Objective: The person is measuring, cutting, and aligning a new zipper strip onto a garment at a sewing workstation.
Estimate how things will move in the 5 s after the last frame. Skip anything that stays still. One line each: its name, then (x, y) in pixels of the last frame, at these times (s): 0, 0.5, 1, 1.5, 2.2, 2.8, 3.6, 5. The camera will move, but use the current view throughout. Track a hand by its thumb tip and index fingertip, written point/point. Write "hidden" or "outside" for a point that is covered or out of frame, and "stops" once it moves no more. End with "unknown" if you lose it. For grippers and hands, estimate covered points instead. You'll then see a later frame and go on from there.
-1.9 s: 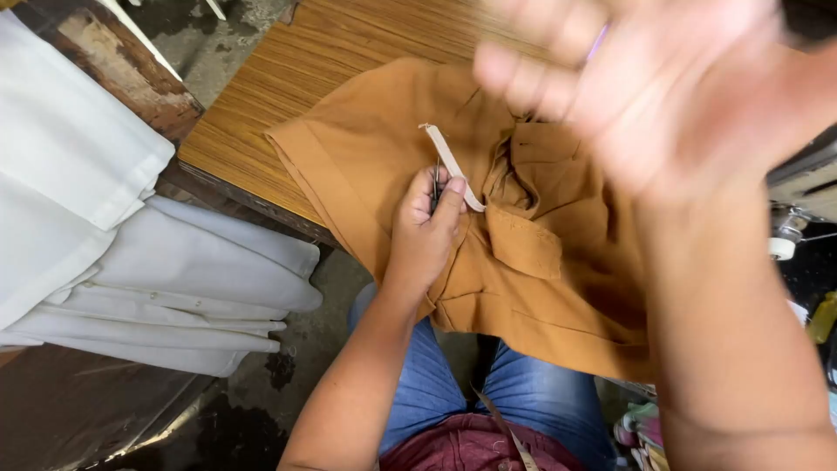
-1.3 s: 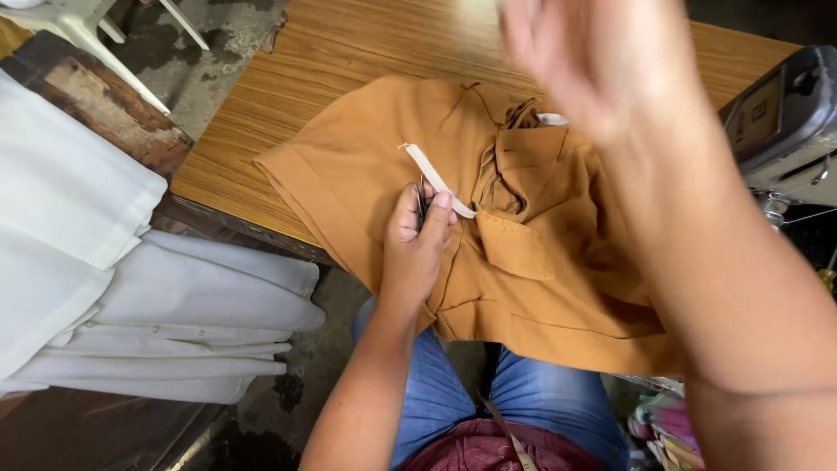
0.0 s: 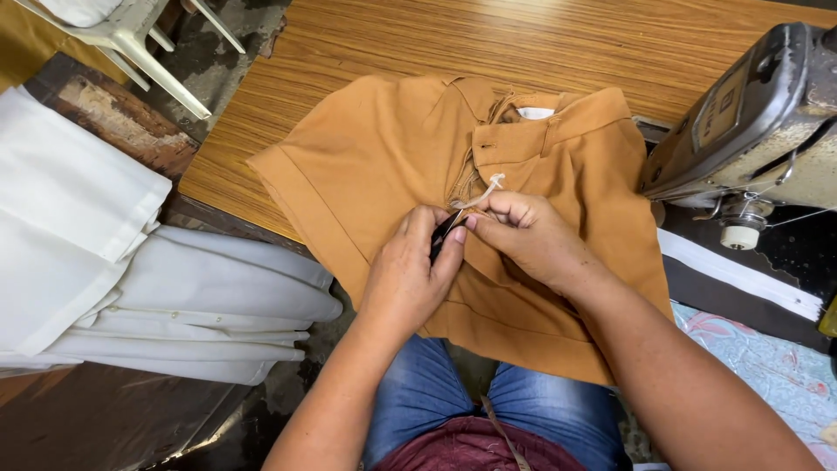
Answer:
mustard brown shorts: (477, 216) (477, 216) (469, 218) (461, 208) (447, 211) (447, 211) (461, 219) (452, 217)
beige zipper strip: (479, 196) (479, 194) (464, 196) (367, 163) (353, 227) (667, 400) (799, 348) (786, 341)
black thread snips: (445, 232) (444, 228) (442, 226) (372, 192) (362, 264) (602, 408) (479, 132) (442, 137)
left hand: (463, 233)/(448, 223) (463, 225)/(447, 223) (469, 223)/(453, 207) (395, 179)/(401, 186) (398, 252)/(389, 273) (623, 429)/(601, 425) (492, 149)/(466, 140) (468, 148)/(458, 139)
right hand: (465, 217)/(453, 211) (463, 220)/(452, 216) (461, 226)/(448, 218) (465, 230)/(458, 225) (521, 230)/(515, 237) (651, 416)/(651, 408) (749, 360)/(756, 352) (539, 204)/(547, 209)

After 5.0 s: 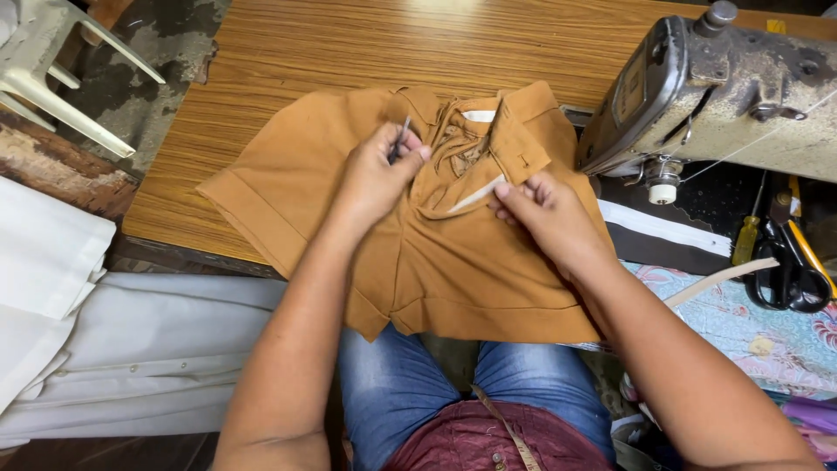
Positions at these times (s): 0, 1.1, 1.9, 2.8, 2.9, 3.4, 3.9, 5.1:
mustard brown shorts: (418, 216) (422, 215) (419, 232) (427, 234) (423, 235) (412, 234) stops
black thread snips: (399, 141) (403, 136) (338, 172) (276, 202) (273, 204) (342, 280) (372, 256) (380, 265)
white zipper: (664, 229) (664, 229) (664, 229) (630, 227) (629, 225) (620, 319) (462, 267) (455, 311)
left hand: (425, 149)/(414, 142) (424, 151)/(416, 149) (353, 180)/(333, 164) (288, 182)/(294, 174) (285, 186)/(293, 178) (376, 262)/(375, 240) (411, 243)/(410, 237) (410, 247)/(419, 244)
right hand: (497, 191)/(505, 195) (444, 253)/(443, 237) (424, 254)/(422, 221) (653, 248)/(659, 228) (658, 240)/(670, 237) (607, 288)/(603, 290) (463, 264)/(460, 273) (443, 279)/(429, 290)

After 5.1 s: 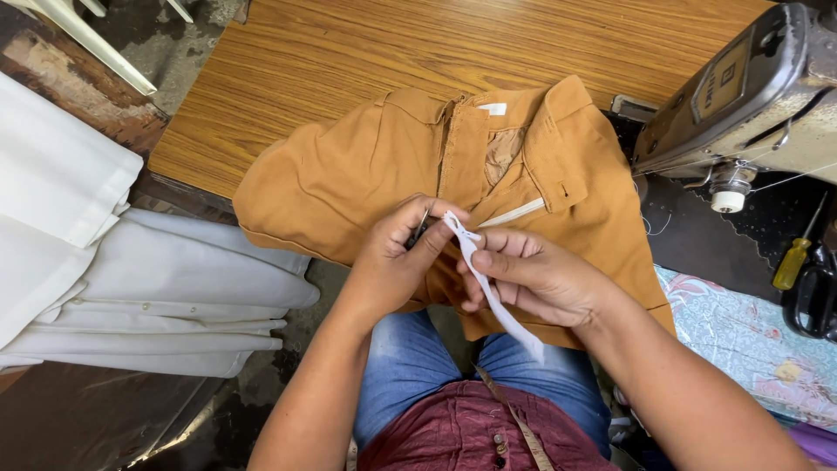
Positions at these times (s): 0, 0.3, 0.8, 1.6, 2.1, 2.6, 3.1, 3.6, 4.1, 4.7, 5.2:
black thread snips: (418, 230) (413, 236) (364, 163) (372, 142) (414, 127) (445, 172) (473, 197) (464, 241) (428, 205) (311, 157) (329, 154)
white zipper: (489, 288) (471, 263) (421, 217) (416, 197) (444, 185) (465, 184) (474, 208) (492, 187) (475, 176) (353, 158) (359, 152)
left hand: (453, 216)/(461, 214) (450, 230)/(447, 216) (393, 161)/(388, 163) (402, 140)/(400, 140) (443, 131)/(439, 123) (447, 149)/(460, 131) (473, 173)/(482, 167) (466, 237)/(475, 207) (461, 197)/(452, 188) (344, 147)/(342, 148) (358, 145)/(359, 140)
right hand: (478, 254)/(461, 263) (451, 256)/(454, 257) (479, 158)/(489, 154) (443, 182)/(452, 171) (455, 143)/(446, 119) (462, 141)/(452, 123) (478, 128)/(469, 135) (501, 101)/(490, 111) (502, 98)/(480, 108) (441, 178)/(454, 182) (453, 204)/(451, 188)

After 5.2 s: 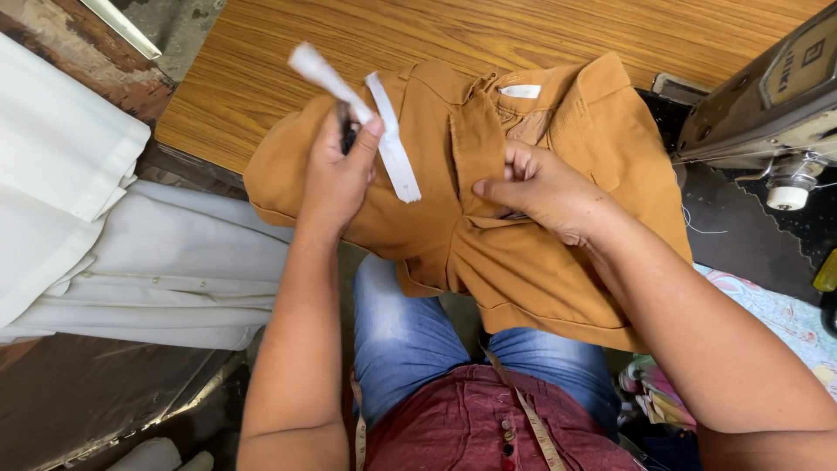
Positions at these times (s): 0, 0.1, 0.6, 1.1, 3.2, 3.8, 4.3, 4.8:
mustard brown shorts: (477, 196) (480, 198) (489, 202) (496, 212) (415, 25) (438, 91) (434, 106) (447, 106)
black thread snips: (347, 132) (383, 142) (423, 177) (401, 232) hidden (300, 188) (262, 244) (371, 22)
white zipper: (381, 131) (410, 125) (431, 171) (421, 215) hidden (327, 162) (293, 213) (432, 23)
left hand: (378, 123)/(378, 117) (411, 143)/(410, 122) (419, 194)/(413, 181) (418, 232)/(413, 219) unknown
right hand: (476, 190)/(475, 173) (479, 185)/(479, 170) (487, 181)/(484, 162) (481, 177)/(469, 158) (462, 132)/(458, 121) (446, 153)/(448, 172) (479, 140)/(455, 128) (488, 131)/(453, 126)

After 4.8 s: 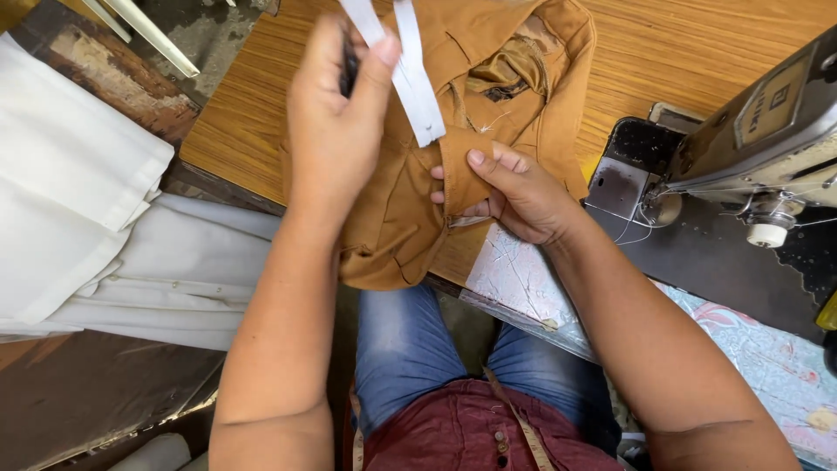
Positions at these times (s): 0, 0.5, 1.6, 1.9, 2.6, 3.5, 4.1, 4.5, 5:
mustard brown shorts: (438, 131) (435, 130) (433, 126) (432, 127) (425, 130) (417, 175) (404, 177) (414, 172) (425, 130)
black thread snips: (349, 65) (424, 120) (419, 133) (384, 128) (393, 122) (413, 366) (369, 346) (370, 319) (380, 99)
white zipper: (404, 65) (460, 137) (458, 146) (451, 155) (440, 146) (435, 384) (390, 357) (370, 340) (413, 145)
left hand: (393, 50)/(384, 55) (457, 122)/(453, 120) (447, 139)/(445, 128) (415, 125)/(416, 135) (436, 127)/(422, 130) (419, 340)/(440, 335) (382, 324)/(398, 310) (367, 291)/(381, 285) (392, 99)/(395, 101)
right hand: (472, 157)/(443, 150) (471, 157)/(442, 141) (450, 187)/(439, 146) (446, 195)/(436, 147) (436, 208)/(424, 179) (431, 253)/(419, 259) (440, 251)/(428, 250) (434, 254)/(427, 251) (438, 221)/(446, 226)

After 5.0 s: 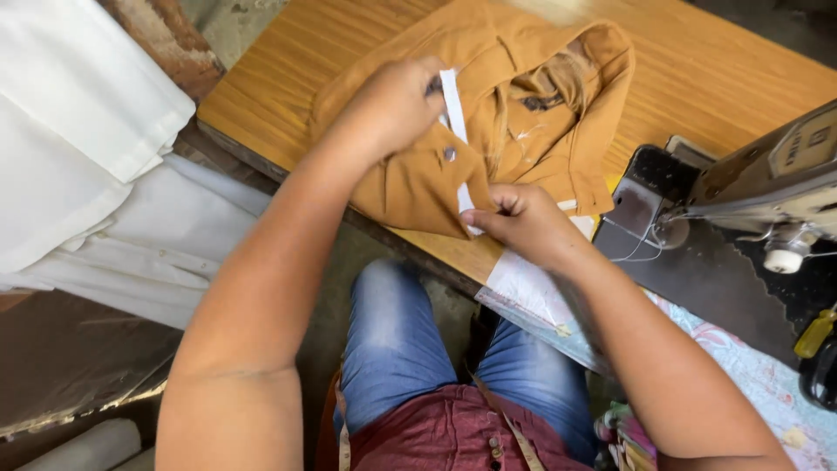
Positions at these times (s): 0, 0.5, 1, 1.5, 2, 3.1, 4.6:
mustard brown shorts: (471, 124) (473, 105) (483, 109) stops
black thread snips: (433, 86) (404, 37) (400, 25) (443, 234) (466, 228) (466, 236) (450, 185)
white zipper: (456, 137) (472, 141) (474, 145) (469, 155) (475, 150) stops
left hand: (446, 89)/(445, 92) (418, 42)/(405, 58) (422, 28)/(407, 39) (439, 240)/(456, 213) (465, 227)/(483, 201) (461, 227)/(479, 209) (476, 189)/(466, 193)
right hand: (466, 216)/(474, 222) (479, 186)/(490, 197) (479, 197)/(503, 207) (482, 205)/(476, 191) (484, 195)/(481, 186) (489, 181)/(496, 194) (486, 201)/(479, 161)

